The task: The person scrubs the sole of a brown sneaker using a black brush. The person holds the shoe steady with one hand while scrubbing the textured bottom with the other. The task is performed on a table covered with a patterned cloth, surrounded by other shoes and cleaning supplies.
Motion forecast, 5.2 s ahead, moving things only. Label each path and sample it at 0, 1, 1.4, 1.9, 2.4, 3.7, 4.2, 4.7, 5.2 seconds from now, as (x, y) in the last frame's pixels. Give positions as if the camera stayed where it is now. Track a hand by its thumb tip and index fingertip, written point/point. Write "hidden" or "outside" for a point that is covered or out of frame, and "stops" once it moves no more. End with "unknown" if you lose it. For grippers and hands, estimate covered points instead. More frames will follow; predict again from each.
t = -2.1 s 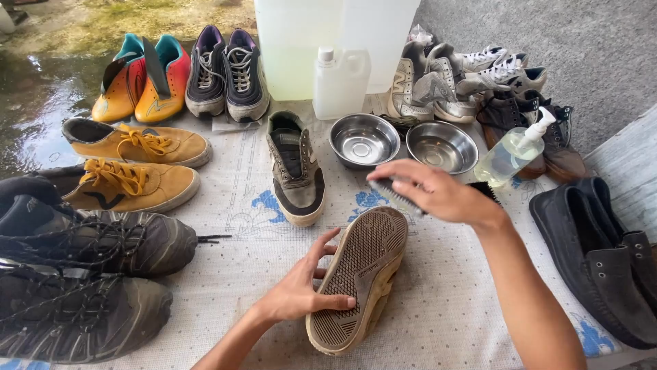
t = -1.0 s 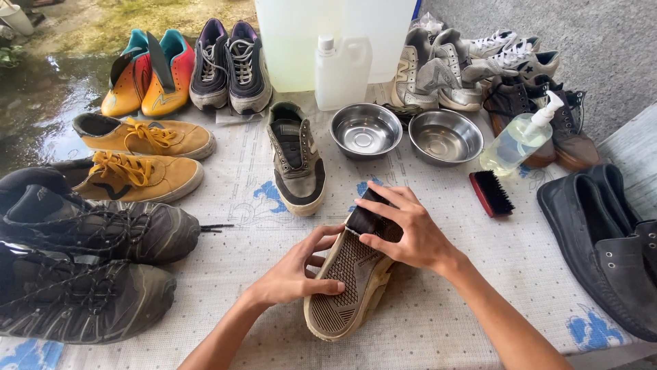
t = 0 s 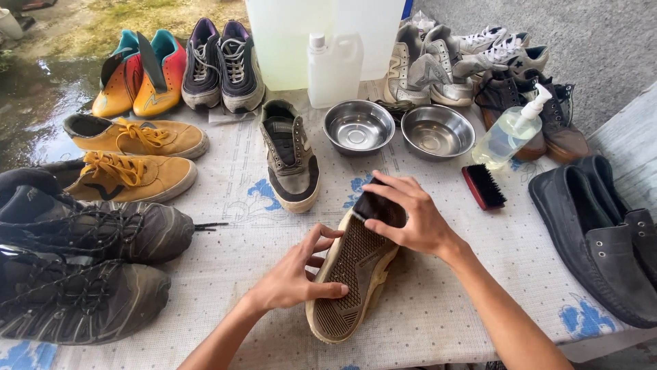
black scrubbing brush: (379, 208) (370, 218) (361, 217) (377, 194) (369, 223) (373, 208) (375, 191) (361, 216) (360, 209)
left hand: (346, 289)/(342, 240) (337, 281)/(344, 257) (339, 285)/(345, 261) (342, 287)/(348, 261) (339, 285)/(345, 260) (336, 284)/(343, 259) (340, 286)/(346, 260) stops
right hand: (368, 227)/(365, 188) (366, 246)/(356, 205) (354, 240)/(345, 201) (369, 209)/(372, 180) (361, 249)/(351, 213) (366, 225)/(359, 193) (363, 202)/(371, 181) (353, 239)/(346, 207) (348, 231)/(344, 199)

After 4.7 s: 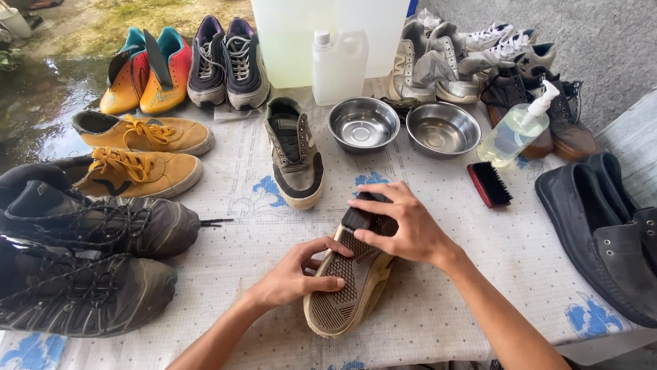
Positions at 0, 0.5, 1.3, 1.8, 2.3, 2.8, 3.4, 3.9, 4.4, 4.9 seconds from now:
black scrubbing brush: (365, 213) (365, 205) (369, 194) (364, 203) (363, 204) (374, 192) (368, 199) (385, 186) (359, 215) (366, 207)
right hand: (358, 235)/(350, 203) (353, 227)/(349, 195) (358, 208)/(359, 183) (353, 225)/(350, 195) (354, 224)/(349, 194) (361, 204)/(366, 181) (357, 216)/(357, 187) (372, 195)/(380, 175) (353, 238)/(342, 206) (361, 230)/(351, 199)

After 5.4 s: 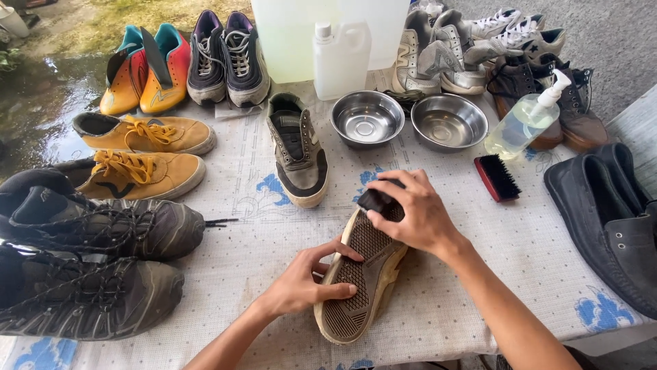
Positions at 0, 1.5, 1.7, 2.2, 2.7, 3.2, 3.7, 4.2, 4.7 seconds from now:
brown sneaker with textured sole: (361, 271) (346, 248) stops
black scrubbing brush: (381, 198) (378, 205) (387, 193) (376, 213) (379, 194) (370, 206) (371, 196) (373, 202) (372, 209)
left hand: (356, 289)/(359, 263) (337, 276)/(339, 244) (335, 276)/(337, 246) (335, 275)/(336, 246) (338, 278)/(339, 247) (339, 272)/(337, 247) stops
right hand: (369, 217)/(371, 187) (371, 228)/(367, 201) (378, 214)/(379, 189) (372, 236)/(363, 208) (370, 212)/(369, 186) (365, 230)/(358, 196) (359, 218)/(361, 184) (368, 224)/(361, 192) (370, 234)/(357, 203)

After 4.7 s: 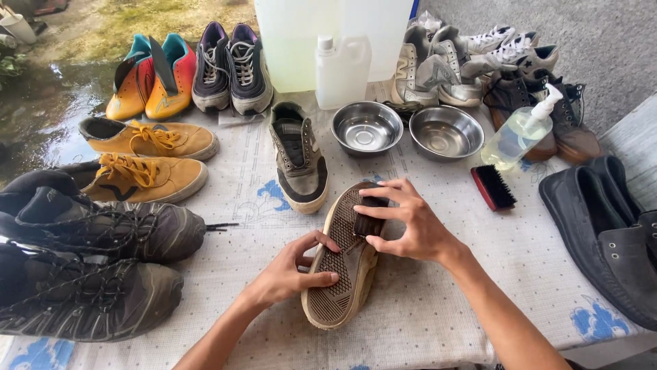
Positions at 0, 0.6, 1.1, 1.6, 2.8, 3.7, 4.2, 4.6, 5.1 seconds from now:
black scrubbing brush: (371, 216) (375, 220) (386, 205) (388, 203) (386, 215) (384, 220) (387, 217) (383, 223) (396, 207)
right hand: (368, 240)/(357, 210) (371, 245)/(362, 216) (380, 225)/(377, 200) (382, 225)/(379, 199) (380, 241)/(373, 208) (376, 249)/(374, 215) (377, 243)/(376, 210) (376, 256)/(372, 217) (387, 234)/(388, 200)

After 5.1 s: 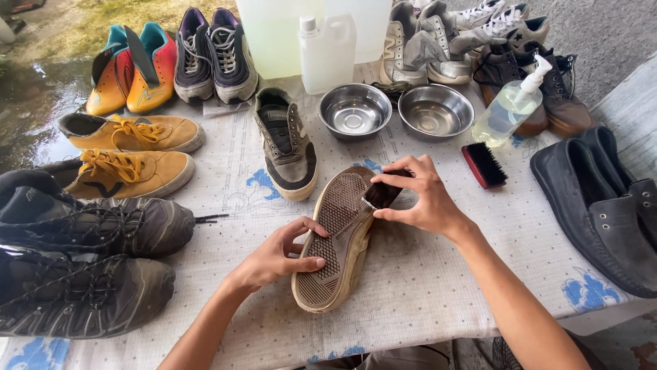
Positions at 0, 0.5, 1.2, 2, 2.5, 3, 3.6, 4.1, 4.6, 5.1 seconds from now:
brown sneaker with textured sole: (335, 239) (334, 240) (335, 240) (336, 240) (334, 241) (334, 247) (334, 251) stops
black scrubbing brush: (385, 190) (381, 195) (385, 184) (384, 175) (381, 177) (369, 184) (345, 181) (346, 175) (341, 183) (335, 193)
right hand: (377, 218)/(377, 184) (374, 223)/(370, 189) (380, 209)/(374, 177) (380, 198)/(372, 170) (376, 199)/(369, 172) (364, 202)/(359, 180) (330, 194)/(334, 176) (332, 188)/(335, 166) (333, 197)/(328, 174) (328, 212)/(318, 187)

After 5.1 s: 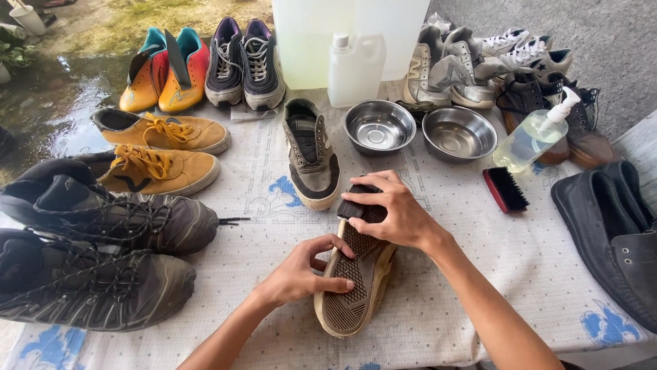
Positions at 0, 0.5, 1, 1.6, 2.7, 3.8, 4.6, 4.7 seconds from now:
black scrubbing brush: (360, 205) (362, 201) (363, 196) (361, 201) (371, 188) (378, 188) (392, 188) (391, 185)
right hand: (352, 223)/(343, 197) (355, 221)/(345, 194) (354, 212)/(348, 188) (354, 219)/(346, 192) (360, 204)/(361, 184) (364, 199)/(370, 178) (381, 201)/(381, 177) (380, 197)/(380, 175)

